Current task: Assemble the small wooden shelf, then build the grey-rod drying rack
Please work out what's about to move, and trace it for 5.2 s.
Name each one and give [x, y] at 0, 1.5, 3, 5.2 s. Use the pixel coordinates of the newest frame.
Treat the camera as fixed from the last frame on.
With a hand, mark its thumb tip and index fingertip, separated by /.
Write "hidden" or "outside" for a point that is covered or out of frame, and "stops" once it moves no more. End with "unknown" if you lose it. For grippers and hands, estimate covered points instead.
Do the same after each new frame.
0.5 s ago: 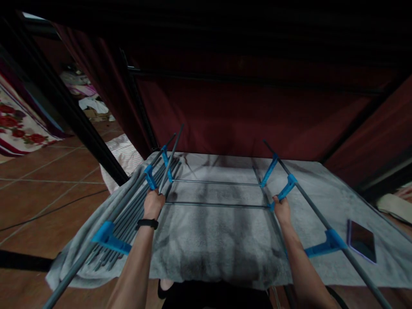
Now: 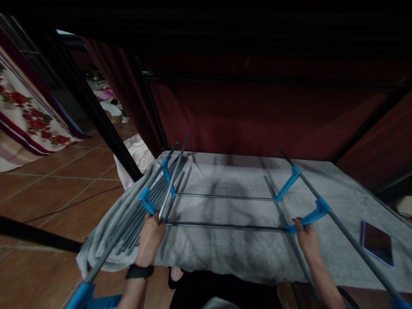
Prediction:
grey metal rod: [173, 180] [210, 212] [217, 171] [231, 174]
left hand: [159, 218]/[163, 218] [216, 215]/[213, 210] [223, 175]/[221, 172] [172, 169]/[169, 170]
right hand: [295, 219]/[294, 220] [273, 183]/[271, 182] [291, 184]/[292, 177] [248, 179]/[242, 173]

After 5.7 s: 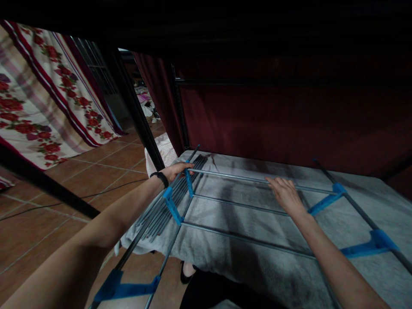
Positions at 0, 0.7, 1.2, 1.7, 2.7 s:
grey-rod rack frame with blue brackets: [237, 237] [244, 236] [243, 234] stops
grey metal rod: [254, 180] [251, 179] [247, 178] [250, 178] [244, 177]
left hand: [196, 166]/[192, 168] [196, 165]/[194, 166] [195, 161]/[193, 152] [196, 172]/[196, 168] [247, 171]/[249, 162]

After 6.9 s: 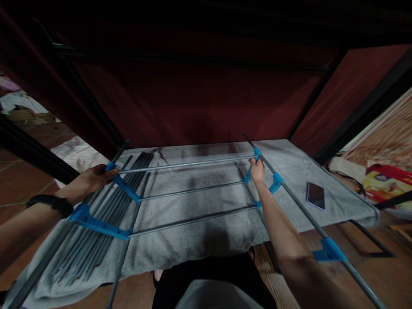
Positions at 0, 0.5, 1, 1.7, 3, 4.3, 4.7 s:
right hand: [253, 159]/[251, 159] [246, 183]/[246, 179] [245, 186]/[245, 184] [244, 188]/[244, 185] [227, 232]/[221, 224] stops

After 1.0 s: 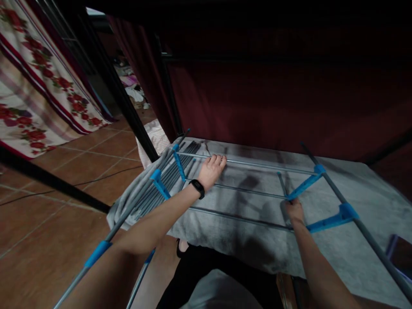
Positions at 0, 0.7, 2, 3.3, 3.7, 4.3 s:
right hand: [287, 202]/[287, 200] [286, 204]/[285, 201] [255, 241]/[250, 231] stops

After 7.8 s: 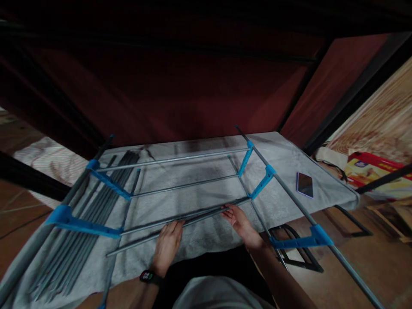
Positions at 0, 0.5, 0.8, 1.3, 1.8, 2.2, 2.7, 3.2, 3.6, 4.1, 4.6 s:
grey metal rod: [185, 225] [197, 226] [196, 227] [189, 224] [187, 221] [186, 221] [183, 221] [182, 225] [184, 220] [187, 217] [200, 200]
left hand: [182, 229]/[186, 223] [187, 233]/[189, 231] [186, 232]/[190, 229] [182, 227]/[189, 218] [181, 225]/[187, 216] [179, 225]/[185, 217] [176, 226]/[185, 217] [175, 230]/[185, 220] [176, 227]/[183, 218] [186, 218]/[189, 213] [199, 205]/[198, 201]
right hand: [229, 208]/[229, 207] [234, 213]/[233, 212] [234, 215]/[233, 215] [230, 220]/[229, 217] [243, 206]/[241, 201] [252, 202]/[259, 198] [253, 198]/[252, 197] [255, 202]/[254, 200] [254, 208]/[257, 205] [238, 193]/[238, 193] [244, 184]/[247, 185]

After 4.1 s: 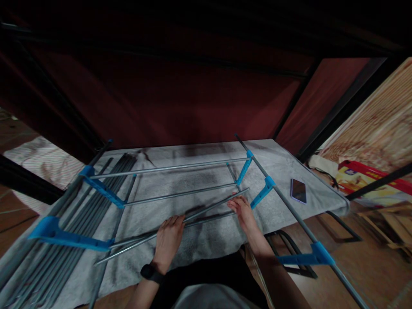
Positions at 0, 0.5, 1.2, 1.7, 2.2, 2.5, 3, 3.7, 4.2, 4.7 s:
grey metal rod: [183, 221] [198, 205] [195, 195] [196, 191] [195, 188] [195, 186] [183, 182] [181, 180] [182, 181] [193, 191]
left hand: [183, 223]/[186, 218] [196, 210]/[195, 206] [190, 200]/[189, 198] [188, 194]/[186, 194] [188, 191]/[184, 191] [187, 190]/[184, 189] [183, 185]/[184, 182] [217, 177]/[224, 173] [221, 179]/[221, 175] [199, 192]/[204, 188]
right hand: [234, 198]/[235, 198] [241, 189]/[243, 190] [240, 190]/[241, 190] [240, 189]/[240, 187] [240, 186]/[240, 185] [240, 184]/[241, 183] [236, 177]/[239, 178] [234, 173]/[237, 176] [232, 175]/[235, 177] unknown

